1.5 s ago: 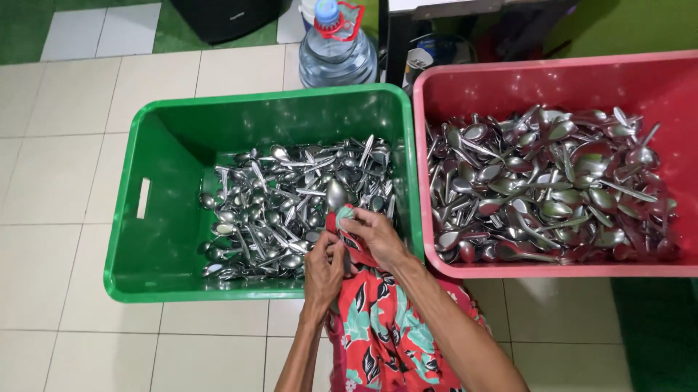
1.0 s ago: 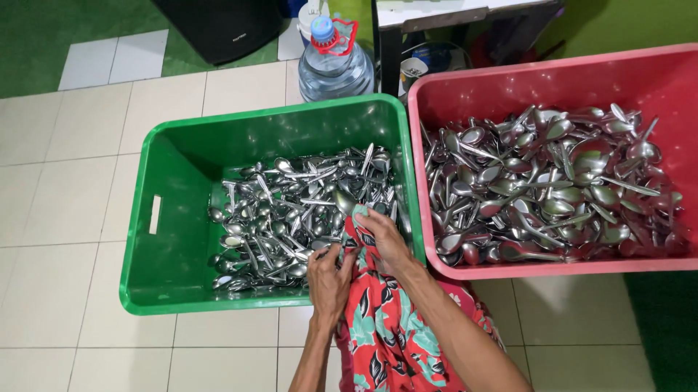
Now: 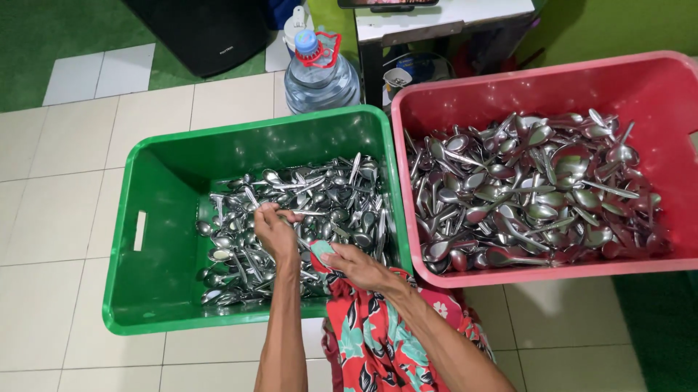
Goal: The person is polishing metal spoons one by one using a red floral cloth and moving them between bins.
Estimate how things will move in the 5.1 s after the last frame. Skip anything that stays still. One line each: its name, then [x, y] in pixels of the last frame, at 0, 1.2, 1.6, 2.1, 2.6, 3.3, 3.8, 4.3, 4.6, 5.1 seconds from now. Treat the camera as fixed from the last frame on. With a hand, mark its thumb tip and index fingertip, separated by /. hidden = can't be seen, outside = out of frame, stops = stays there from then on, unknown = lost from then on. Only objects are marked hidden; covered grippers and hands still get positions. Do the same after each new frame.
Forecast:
metal spoon: [297, 235] [301, 248] [290, 224] [305, 211] [320, 219] [330, 245] [336, 222] [331, 227] [300, 235] [341, 217]
left hand: [264, 208]/[276, 206] [304, 249]/[304, 262] [284, 215]/[277, 252] [325, 223]/[341, 223] [312, 237]/[326, 239] [327, 262]/[331, 251] [344, 266]/[339, 241] [315, 209]/[336, 211] [252, 207]/[273, 207] [341, 185]/[341, 178]
right hand: [326, 256]/[326, 270] [313, 262]/[307, 238] [318, 258]/[330, 255] [331, 244]/[340, 247] [350, 226]/[348, 221] [333, 237]/[327, 222] [327, 239]/[329, 241] [327, 245]/[329, 241] [327, 254]/[331, 259] [345, 238]/[350, 226]

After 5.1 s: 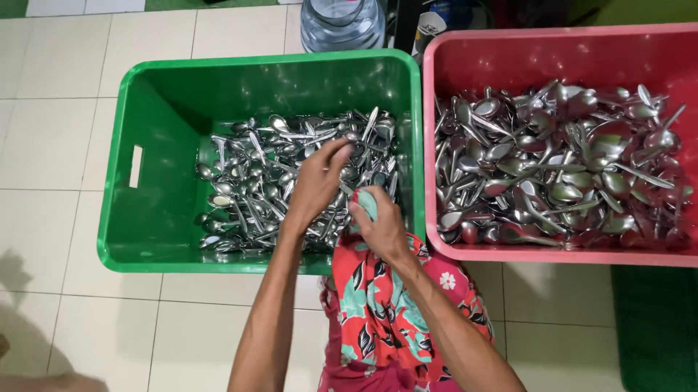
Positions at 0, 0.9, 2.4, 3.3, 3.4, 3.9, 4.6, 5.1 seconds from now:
red floral cloth: [384, 299] [369, 283] [380, 295] [376, 242] [372, 242] [370, 250] [371, 242] [363, 235]
metal spoon: hidden hidden [309, 192] [309, 126] [309, 124] [310, 123] [306, 129] [297, 132]
left hand: [350, 148]/[350, 139] [298, 191]/[294, 192] [299, 215]/[291, 209] [290, 144]/[294, 142] [292, 141]/[296, 139] [285, 141]/[295, 136] [281, 149]/[289, 145] [290, 140]/[294, 143]
right hand: [349, 206]/[355, 193] [364, 237]/[368, 229] [386, 196]/[391, 207] [340, 107]/[349, 94] [330, 113]/[334, 100] [300, 140]/[302, 134] [333, 112]/[340, 114] [317, 124]/[306, 107]

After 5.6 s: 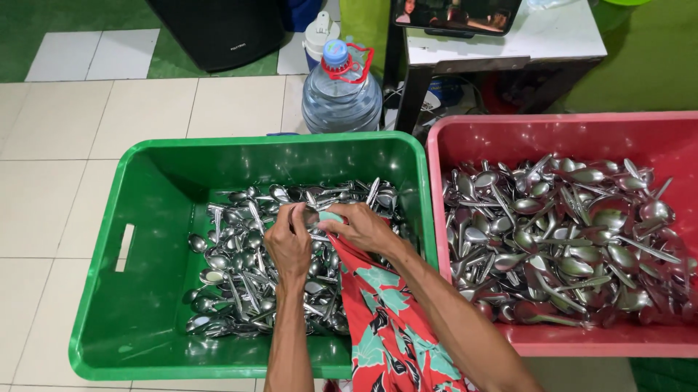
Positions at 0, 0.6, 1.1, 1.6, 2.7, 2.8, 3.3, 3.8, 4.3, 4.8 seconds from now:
red floral cloth: [387, 321] [385, 315] [385, 319] [379, 312] [387, 307] [385, 307] [381, 305] [383, 319] stops
metal spoon: [312, 217] [307, 219] [310, 219] [303, 196] [297, 196] [294, 196] [283, 191] [334, 187] [335, 188] [326, 188]
left hand: [299, 204]/[307, 210] [290, 206]/[301, 212] [300, 209]/[307, 218] [323, 214]/[322, 218] [311, 202]/[327, 193] [306, 205]/[322, 191] [286, 204]/[302, 199] [324, 210]/[339, 214] [322, 210]/[339, 222] [315, 205]/[332, 211]
right hand: [319, 224]/[323, 226] [333, 211]/[317, 195] [326, 225]/[323, 221] [335, 209]/[326, 209] [327, 205]/[321, 202] [321, 211]/[316, 207] [352, 190]/[345, 183] [332, 198]/[335, 189] [332, 203]/[333, 195] [326, 203]/[324, 187]

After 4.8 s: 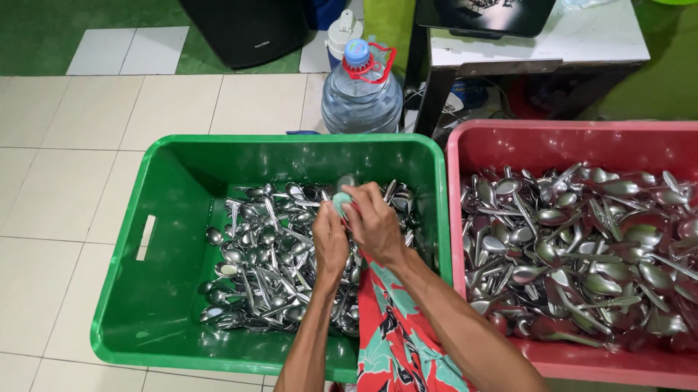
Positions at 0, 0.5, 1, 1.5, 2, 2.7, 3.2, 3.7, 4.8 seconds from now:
metal spoon: [345, 189] [361, 205] [366, 203] [350, 204] [318, 216] [336, 210] [324, 219] [322, 220] [303, 222]
left hand: [333, 206]/[350, 213] [356, 221]/[360, 232] [368, 222]/[368, 208] [321, 204]/[323, 194] [296, 196]/[311, 178] [327, 199]/[344, 188] [305, 196]/[339, 185] [301, 192]/[325, 191] [271, 194]/[292, 197]
right hand: [344, 205]/[343, 189] [368, 181]/[367, 171] [380, 183]/[374, 179] [351, 206]/[348, 204] [334, 230]/[337, 245] [342, 216]/[340, 207] [329, 235]/[324, 230] [326, 238]/[320, 234] [325, 248]/[323, 235]

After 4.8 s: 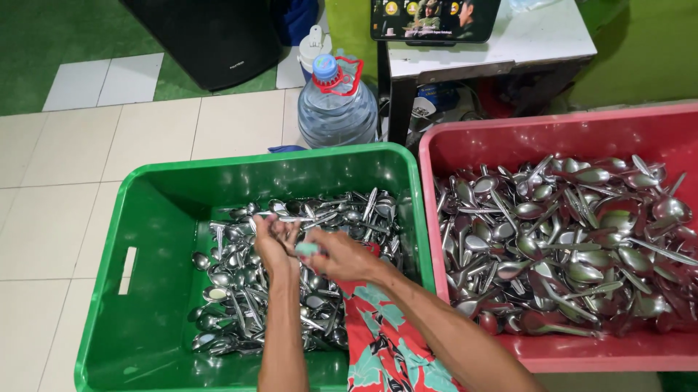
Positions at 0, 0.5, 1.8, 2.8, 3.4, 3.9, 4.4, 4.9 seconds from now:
red floral cloth: [384, 338] [380, 327] [377, 335] [378, 333] [381, 322] [382, 335] [399, 354] [377, 303]
metal spoon: [288, 238] [286, 232] [302, 221] [325, 219] [311, 228] [289, 231] [480, 212] hidden
left hand: [255, 214]/[276, 215] [272, 212]/[283, 197] [280, 210]/[306, 192] [316, 213]/[340, 207] [300, 218]/[307, 206] [260, 220]/[278, 207] [420, 199]/[409, 157] [309, 216]/[331, 226]
right hand: [310, 263]/[307, 250] [337, 206]/[334, 206] [301, 241]/[293, 230] [318, 231]/[312, 226] [334, 208]/[333, 202] [314, 252]/[309, 255] [313, 256]/[310, 245] [358, 192]/[345, 176]

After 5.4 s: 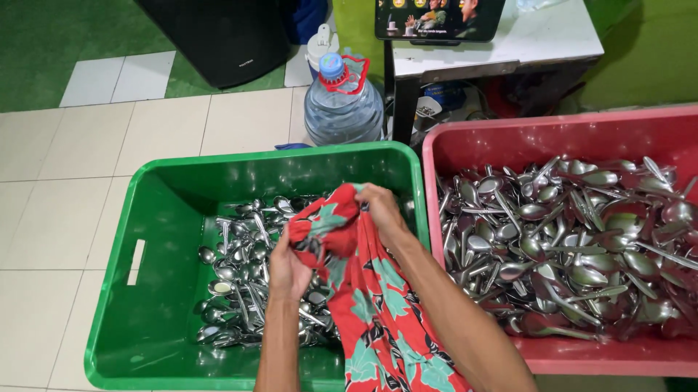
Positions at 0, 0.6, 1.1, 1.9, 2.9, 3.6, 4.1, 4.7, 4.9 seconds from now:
red floral cloth: [376, 294] [370, 296] [371, 298] [384, 304] [383, 291] [400, 347] [401, 360] stops
metal spoon: hidden hidden hidden hidden hidden [314, 244] [295, 255] [338, 229] [337, 238]
left hand: [289, 225]/[308, 218] [279, 221]/[288, 217] [311, 215]/[310, 200] [293, 250]/[295, 242] [315, 263]/[313, 255] [312, 272]/[318, 271] [315, 267]/[319, 266] [336, 249]/[342, 251] [343, 251]/[347, 252]
right hand: [354, 195]/[352, 192] [329, 226]/[321, 213] [327, 192]/[323, 198] [363, 186]/[364, 186] [356, 189]/[356, 180] [387, 228]/[379, 222] [378, 241]/[381, 241] [378, 239]/[380, 220] [358, 242]/[349, 225]

